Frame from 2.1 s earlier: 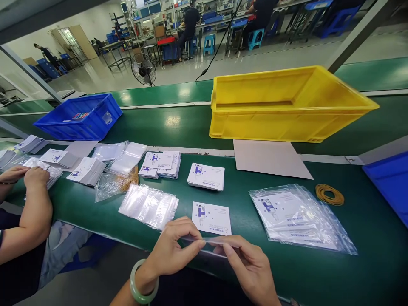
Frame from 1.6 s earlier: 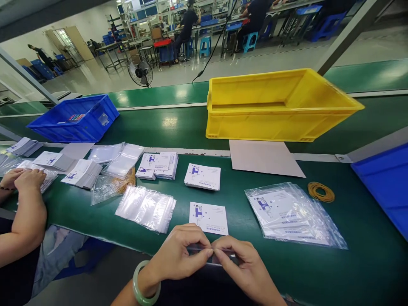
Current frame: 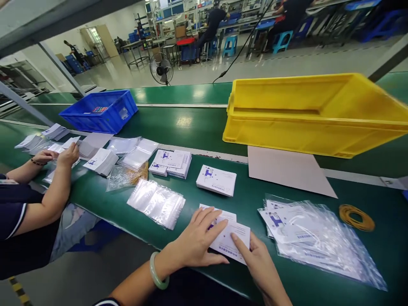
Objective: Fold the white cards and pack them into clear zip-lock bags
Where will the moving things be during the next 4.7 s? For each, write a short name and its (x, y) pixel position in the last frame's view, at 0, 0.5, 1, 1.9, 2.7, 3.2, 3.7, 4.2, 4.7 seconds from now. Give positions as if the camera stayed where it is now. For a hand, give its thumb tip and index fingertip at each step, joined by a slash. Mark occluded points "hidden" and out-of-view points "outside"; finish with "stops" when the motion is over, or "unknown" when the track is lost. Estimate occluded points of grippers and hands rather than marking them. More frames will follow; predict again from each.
white printed card: (228, 239) (228, 234) (207, 244) (212, 246) (223, 239) (239, 251) (227, 250) (230, 245) (228, 254)
clear zip-lock bag: (167, 208) (167, 207) (191, 208) (210, 213) (189, 216) (202, 223) (220, 238) (230, 243) (228, 255)
left hand: (227, 261)/(225, 220) (166, 217)/(169, 222) (196, 235)/(193, 242) (197, 228)/(198, 239) (187, 225)/(187, 232) (206, 231)/(207, 241) (210, 238)/(209, 248) (212, 233)/(210, 240) (216, 247)/(214, 254)
right hand: (233, 231)/(228, 225) (237, 229)/(233, 224) (203, 239)/(200, 239) (208, 237)/(209, 250) (228, 234)/(223, 236) (242, 251)/(232, 230) (227, 252)/(219, 226) (221, 249)/(220, 234) (230, 255)/(221, 255)

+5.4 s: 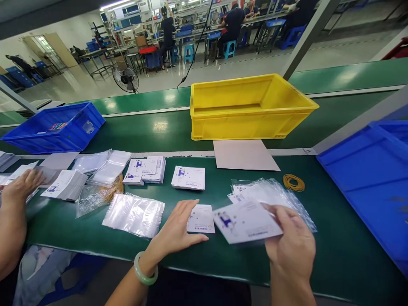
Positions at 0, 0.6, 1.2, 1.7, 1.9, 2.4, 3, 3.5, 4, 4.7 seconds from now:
white printed card: (247, 222) (227, 187) stops
clear zip-lock bag: (247, 222) (229, 187) stops
white printed card: (200, 218) (206, 229) (203, 223) (189, 231) (183, 237) (182, 244) (185, 241) (188, 236) (197, 226) (197, 240)
clear zip-lock bag: hidden (149, 218) (147, 217) (148, 217) (145, 218) (160, 213) (170, 210) (170, 223) (164, 227) (178, 224)
left hand: (208, 241)/(201, 203) (206, 249)/(206, 210) (146, 230)/(149, 227) (142, 225)/(145, 225) (150, 228)/(153, 235) (178, 234)/(175, 240) (181, 230)/(182, 239) (176, 238)/(177, 246) (163, 224)/(164, 234) (179, 225)/(181, 235)
right hand: (272, 209)/(269, 212) (213, 220)/(208, 214) (213, 218)/(215, 206) (203, 228)/(200, 223) (195, 233)/(191, 233) (182, 234)/(180, 235) (184, 229)/(185, 239) (188, 226)/(188, 234) (207, 222)/(202, 223) (207, 237)/(198, 230)

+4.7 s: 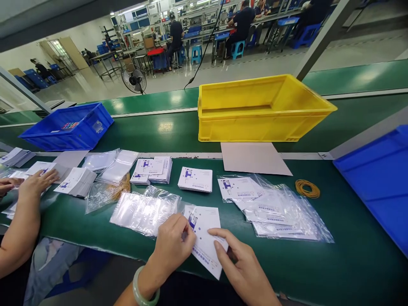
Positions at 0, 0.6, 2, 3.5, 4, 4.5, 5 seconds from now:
white printed card: (205, 242) (193, 230) hidden hidden hidden hidden hidden
stack of bagged cards: (275, 209) (275, 209) (275, 207) (282, 211) (272, 139) (243, 136) (243, 137)
white printed card: (207, 217) (207, 217) (207, 217) (207, 217) (207, 217) (207, 217) (219, 235)
left hand: (185, 226)/(188, 236) (193, 219)/(188, 232) (264, 209)/(246, 182) (290, 228)/(288, 212) (210, 243)/(213, 208) (208, 240)/(209, 209) (220, 255)/(219, 216)
right hand: (215, 240)/(205, 233) (197, 252)/(204, 218) (290, 234)/(305, 227) (279, 223)/(287, 209) (272, 143)/(279, 134) (251, 134)/(256, 131) (224, 223)/(219, 218)

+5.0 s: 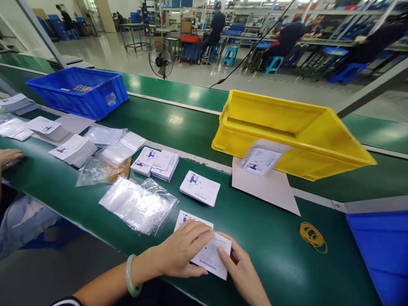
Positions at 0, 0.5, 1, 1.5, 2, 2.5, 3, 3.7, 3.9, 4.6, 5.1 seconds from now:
white printed card: (209, 252) (213, 250) (184, 272) (186, 276) (182, 272) (193, 270) (197, 270) (204, 270) (206, 282) (206, 289) (244, 262)
clear zip-lock bag: (142, 210) (144, 209) (173, 226) (182, 230) (184, 237) (178, 247) (176, 241) (205, 270) (207, 285) (208, 291) (245, 259)
left hand: (205, 275)/(216, 235) (157, 227)/(161, 230) (174, 251)/(171, 260) (182, 266)/(181, 267) (170, 246)/(170, 258) (168, 246)/(166, 257) (182, 250)/(181, 263) (191, 262)/(191, 262) (193, 274)/(195, 273) (205, 287)/(206, 292) (197, 253)/(208, 223)
right hand: (219, 243)/(213, 234) (223, 247)/(225, 235) (184, 261)/(180, 258) (185, 259)/(184, 271) (184, 257)/(182, 270) (197, 254)/(196, 268) unknown

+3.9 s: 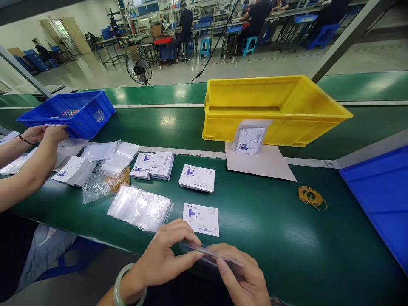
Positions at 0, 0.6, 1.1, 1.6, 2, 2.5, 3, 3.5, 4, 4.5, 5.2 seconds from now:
white printed card: (212, 257) (215, 263) (253, 238) (247, 238) stops
clear zip-lock bag: (210, 257) (215, 263) (252, 233) stops
white printed card: (201, 219) (201, 219) (201, 219) (221, 228) (206, 234) (192, 255) (193, 259) (192, 257) (193, 259) (191, 259) (195, 259)
clear zip-lock bag: hidden hidden (156, 213) (156, 212) (154, 221) (145, 233) (178, 219) (182, 216) (187, 219) (186, 218) (172, 230)
left hand: (200, 253)/(202, 252) (213, 261)/(215, 266) (209, 239)/(212, 209) (172, 224)/(170, 216) (160, 236)/(163, 239) (162, 243)/(166, 249) (190, 249)/(194, 249) (189, 247)/(186, 255) (188, 243)/(188, 252) (190, 243)/(189, 250) (187, 252)/(190, 260)
right hand: (218, 259)/(207, 259) (217, 259)/(212, 274) (251, 218)/(251, 209) (230, 222)/(227, 219) (218, 226)/(216, 218) (201, 244)/(195, 245) (192, 242)/(192, 250) (190, 244)/(190, 250) (194, 241)/(193, 251) (193, 239)/(191, 249) (196, 241)/(197, 251)

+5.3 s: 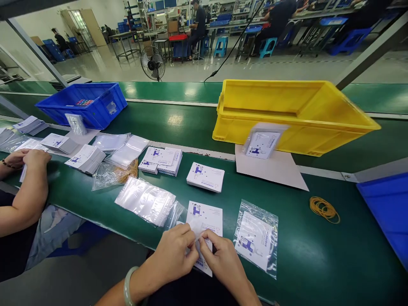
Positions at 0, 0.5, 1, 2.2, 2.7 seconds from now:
white printed card: (200, 256) (230, 239) (209, 247) (214, 267) (248, 264)
clear zip-lock bag: (179, 223) (184, 228) (199, 237) (214, 265) (244, 257)
left hand: (189, 242)/(189, 251) (183, 228)/(181, 237) (192, 232)/(189, 242) (207, 251)/(205, 259) (223, 246)/(218, 214)
right hand: (201, 237)/(201, 249) (244, 257)/(237, 246) (231, 256)/(227, 227) (220, 251)/(209, 257) (257, 226)/(251, 234)

